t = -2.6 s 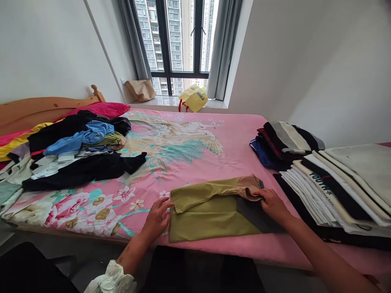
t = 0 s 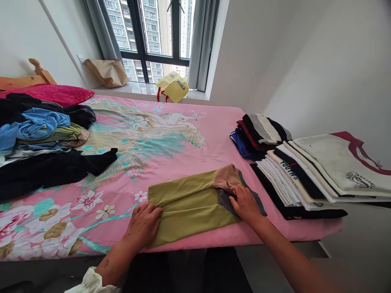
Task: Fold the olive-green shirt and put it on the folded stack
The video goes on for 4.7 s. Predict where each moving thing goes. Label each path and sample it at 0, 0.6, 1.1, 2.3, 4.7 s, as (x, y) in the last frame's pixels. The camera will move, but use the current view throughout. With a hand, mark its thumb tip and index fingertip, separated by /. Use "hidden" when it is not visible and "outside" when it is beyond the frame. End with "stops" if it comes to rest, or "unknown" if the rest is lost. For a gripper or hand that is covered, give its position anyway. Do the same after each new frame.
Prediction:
olive-green shirt: (197, 205) (195, 205) (195, 208) (193, 206) (199, 213)
left hand: (157, 218)/(163, 212) (159, 211)/(159, 207) (171, 197)/(170, 184) (160, 213)/(165, 210) unknown
right hand: (233, 196)/(230, 190) (235, 193)/(232, 191) (206, 178)/(204, 176) (234, 191)/(230, 190) (243, 188)/(245, 191)

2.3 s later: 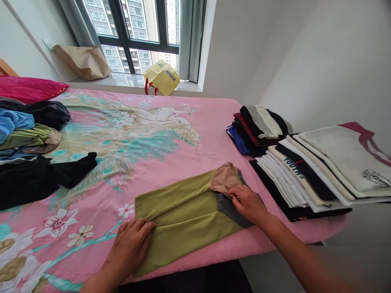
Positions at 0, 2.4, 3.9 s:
olive-green shirt: (189, 218) (196, 224) (195, 207)
right hand: (235, 197)/(231, 196) (245, 192)/(247, 195) (227, 180)/(222, 169)

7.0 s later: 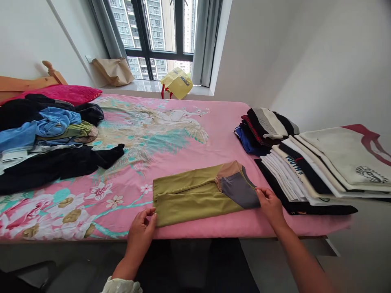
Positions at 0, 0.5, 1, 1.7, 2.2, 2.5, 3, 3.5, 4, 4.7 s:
olive-green shirt: (203, 194) (203, 195) (199, 196) (199, 194) (204, 196) (202, 196) (202, 197) (202, 197) (199, 194) (187, 199)
left hand: (157, 215)/(156, 210) (163, 199)/(163, 196) (166, 200)/(159, 206) (162, 202)/(157, 202) (156, 211)/(155, 216) (157, 205)/(157, 210) (154, 202)/(156, 206) (151, 204)/(149, 214) (160, 193)/(162, 201) (145, 200)/(143, 200)
right hand: (257, 191)/(256, 190) (219, 203)/(214, 202) (245, 177)/(241, 174) (238, 171)/(240, 168) (181, 243)/(172, 239) (162, 240)/(158, 226) (156, 228)/(156, 232) (158, 226)/(156, 227) (158, 225)/(156, 224) (186, 224)/(184, 216)

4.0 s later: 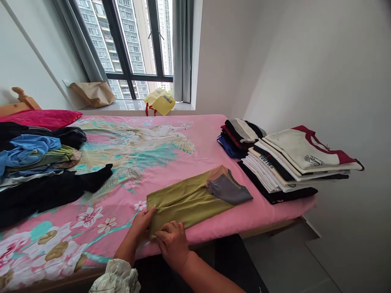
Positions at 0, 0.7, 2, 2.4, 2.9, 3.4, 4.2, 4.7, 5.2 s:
olive-green shirt: (194, 200) (183, 209) (187, 211) (187, 211) (188, 210) (189, 207) (211, 198) (216, 192) (219, 193)
left hand: (156, 206)/(159, 214) (141, 217)/(139, 217) (140, 222)/(134, 224) (140, 223)/(135, 225) (139, 224)/(134, 225) (139, 219)/(141, 228) (201, 183)/(194, 174) (231, 177)/(223, 172) (218, 180)/(216, 175)
right hand: (158, 238)/(156, 237) (185, 230)/(183, 222) (212, 194)/(205, 188) (207, 197)/(203, 194) (203, 201)/(201, 198) (201, 208)/(199, 196) (254, 215)/(253, 204) unknown

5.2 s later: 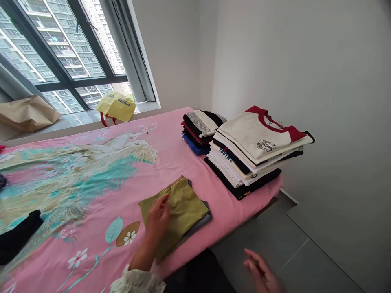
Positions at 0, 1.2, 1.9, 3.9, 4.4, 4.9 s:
olive-green shirt: (175, 215) (173, 220) (173, 220) (173, 220) (180, 221) (172, 224)
left hand: (168, 202)/(168, 194) (160, 264)/(154, 236) (151, 263)/(160, 239) unknown
right hand: (250, 262)/(245, 253) (175, 212)/(178, 196) (174, 214)/(178, 197) unknown

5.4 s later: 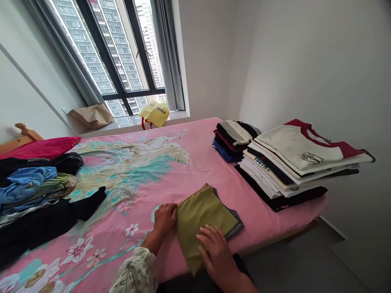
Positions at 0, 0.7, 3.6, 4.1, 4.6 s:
olive-green shirt: (205, 223) (204, 225) hidden (197, 225) (197, 227)
right hand: (205, 247)/(197, 238) (208, 236)/(201, 228) unknown

